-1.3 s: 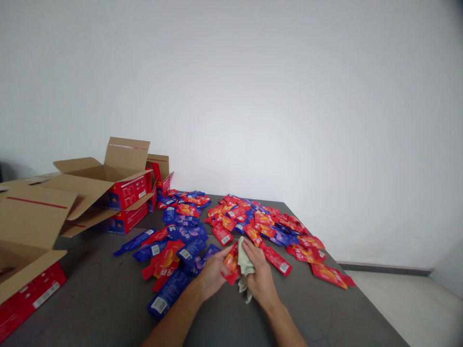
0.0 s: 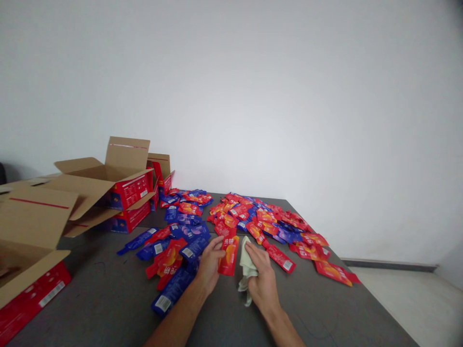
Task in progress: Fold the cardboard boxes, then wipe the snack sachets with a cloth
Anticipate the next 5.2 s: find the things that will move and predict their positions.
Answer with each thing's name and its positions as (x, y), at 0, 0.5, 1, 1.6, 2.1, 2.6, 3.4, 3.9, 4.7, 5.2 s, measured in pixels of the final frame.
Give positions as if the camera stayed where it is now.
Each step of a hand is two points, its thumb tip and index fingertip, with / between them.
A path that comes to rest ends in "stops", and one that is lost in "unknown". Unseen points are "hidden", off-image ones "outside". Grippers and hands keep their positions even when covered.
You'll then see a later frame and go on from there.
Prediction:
pale green cloth: (247, 267) (229, 276) (233, 270) (256, 273) (266, 276) (240, 295) (246, 285) (234, 273) (234, 270) (237, 269)
red snack sachet: (229, 255) (231, 252) (227, 258) (228, 244) (222, 250) (209, 243) stops
red snack sachet: (280, 257) (280, 257) (280, 257) (280, 257) (281, 256) (234, 257) (225, 260) (232, 253) (226, 255) (226, 260)
left hand: (228, 254)/(225, 237) (227, 242)/(240, 248) (227, 242)/(239, 246) (224, 251)/(231, 239) (228, 265)/(232, 257) (216, 264)/(217, 252) (225, 246)/(225, 256) (230, 243)/(235, 247) (227, 247)/(229, 245) (230, 247)/(235, 243)
right hand: (255, 277)/(244, 245) (238, 285)/(220, 261) (242, 283)/(224, 259) (263, 268)/(255, 246) (275, 261)/(274, 255) (246, 274)/(237, 271) (249, 262)/(242, 255) (239, 278)/(225, 260) (243, 279)/(226, 259) (242, 274)/(229, 255)

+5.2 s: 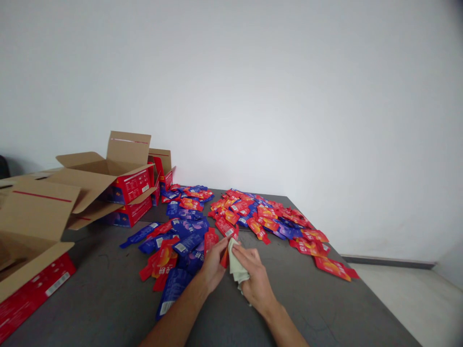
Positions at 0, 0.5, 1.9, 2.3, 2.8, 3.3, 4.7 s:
pale green cloth: (237, 263) (245, 257) (256, 269) stops
red snack sachet: (227, 254) (232, 259) (201, 263) (197, 260) (180, 242) (174, 224) (179, 231)
pile of blue and red sachets: (178, 252) (178, 252) (178, 252) (172, 248) (163, 231) (158, 217) (161, 223)
left hand: (231, 242)/(236, 238) (236, 241)/(244, 241) (193, 327)/(203, 263) (183, 309)/(191, 265) (168, 273)/(175, 247) (165, 244)/(170, 226) (202, 250)/(206, 238)
right hand: (242, 268)/(230, 249) (252, 265)/(242, 240) (204, 318)/(214, 254) (190, 294)/(202, 243) (173, 265)/(186, 229) (170, 238)/(182, 214) (210, 260)/(210, 243)

